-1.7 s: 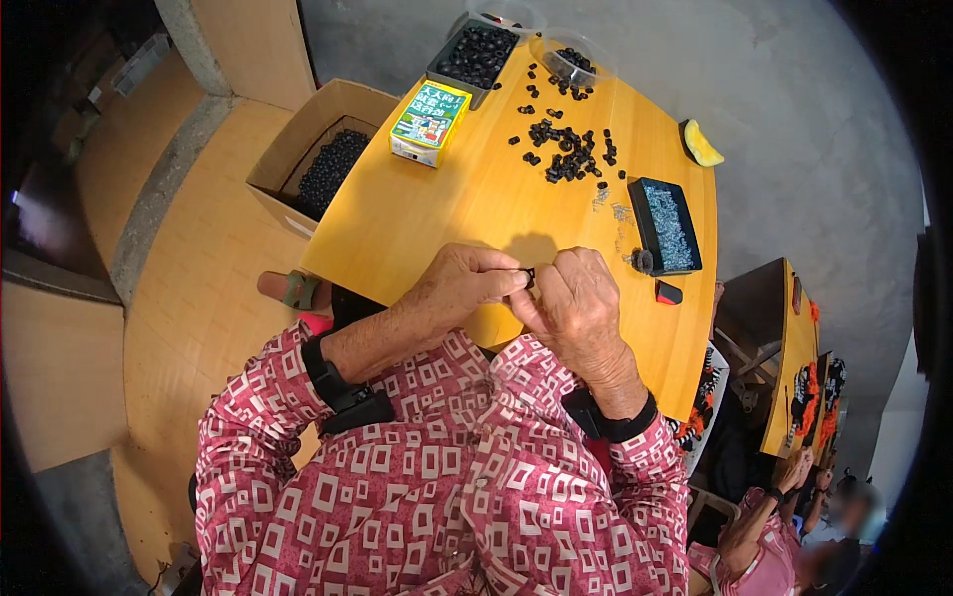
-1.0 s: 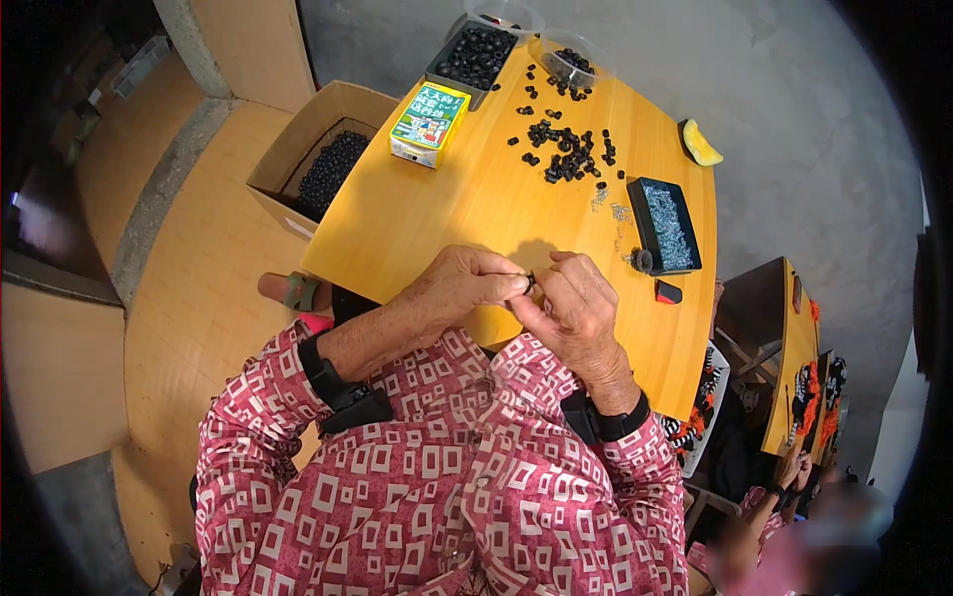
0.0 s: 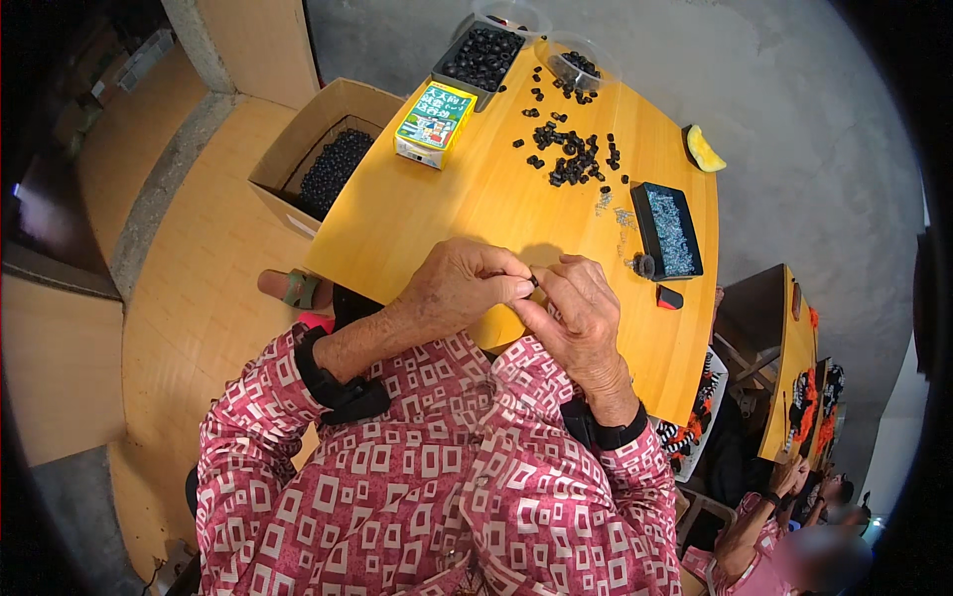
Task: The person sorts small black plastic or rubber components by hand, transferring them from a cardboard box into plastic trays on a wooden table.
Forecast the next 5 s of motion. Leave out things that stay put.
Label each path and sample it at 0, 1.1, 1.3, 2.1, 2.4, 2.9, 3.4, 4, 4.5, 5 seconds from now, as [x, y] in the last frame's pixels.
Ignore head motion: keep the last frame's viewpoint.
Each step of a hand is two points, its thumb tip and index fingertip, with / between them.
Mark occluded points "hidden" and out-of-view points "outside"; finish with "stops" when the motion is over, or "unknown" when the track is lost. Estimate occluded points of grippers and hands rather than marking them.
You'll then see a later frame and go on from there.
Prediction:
left hand: [519, 290]/[519, 286] [514, 296]/[510, 290] [513, 295]/[510, 291] [515, 287]/[512, 287] [509, 298]/[501, 299] [512, 296]/[507, 297] [521, 279]/[530, 273] [521, 278]/[531, 268] [385, 102]/[387, 87] [422, 208]/[433, 197]
right hand: [517, 299]/[537, 277] [519, 298]/[540, 297] [515, 299]/[538, 302] [516, 295]/[538, 290] [515, 295]/[537, 296] [514, 297]/[536, 306] [532, 290]/[551, 286] [522, 286]/[541, 287] [535, 283]/[539, 257] [545, 280]/[547, 265]

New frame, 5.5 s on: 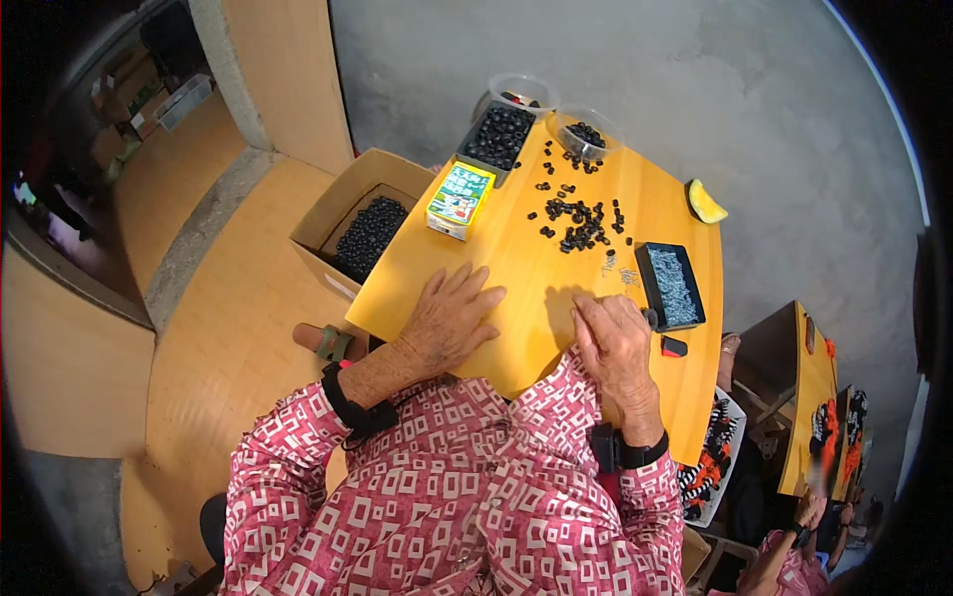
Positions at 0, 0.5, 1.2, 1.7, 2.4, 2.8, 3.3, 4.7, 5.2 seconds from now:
small black plastic component: [532, 216] [537, 213] hidden hidden hidden hidden [502, 296] [502, 301] hidden
left hand: [492, 329]/[500, 291] [495, 329]/[505, 293] [486, 305]/[488, 275] [473, 281]/[477, 264] [476, 278]/[483, 267] [476, 282]/[483, 271] [493, 294]/[499, 283] stops
right hand: [581, 315]/[584, 301] [547, 212]/[546, 213] [516, 255]/[513, 249] [492, 288]/[493, 276] [485, 294]/[482, 276] [487, 299]/[483, 282] [509, 302]/[503, 292] [513, 309]/[507, 294] [504, 315]/[508, 302]

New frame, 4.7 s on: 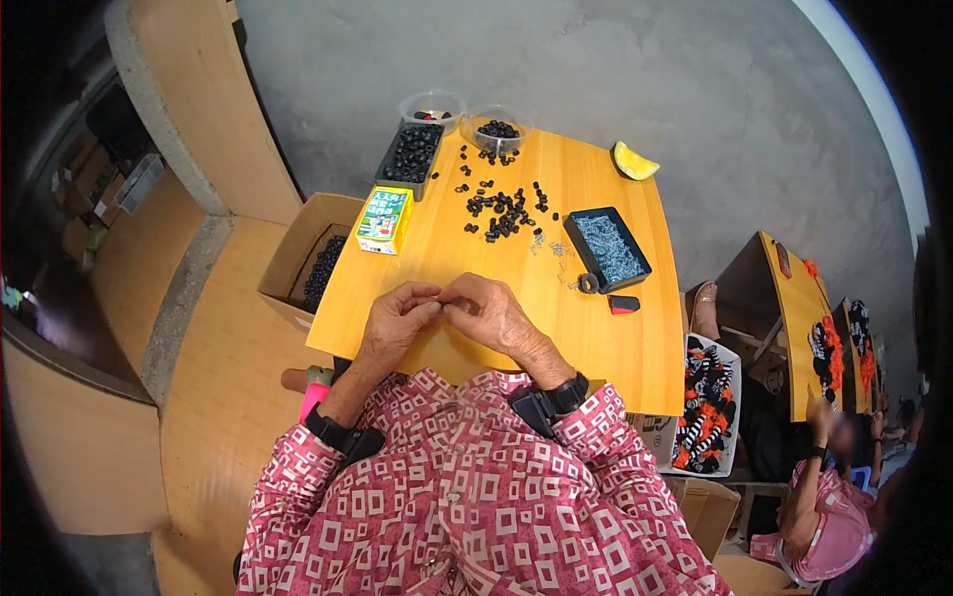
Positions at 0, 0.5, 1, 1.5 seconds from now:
right hand: [453, 308]/[446, 296] [445, 316]/[446, 304] [462, 300]/[464, 286] [502, 209]/[504, 205]

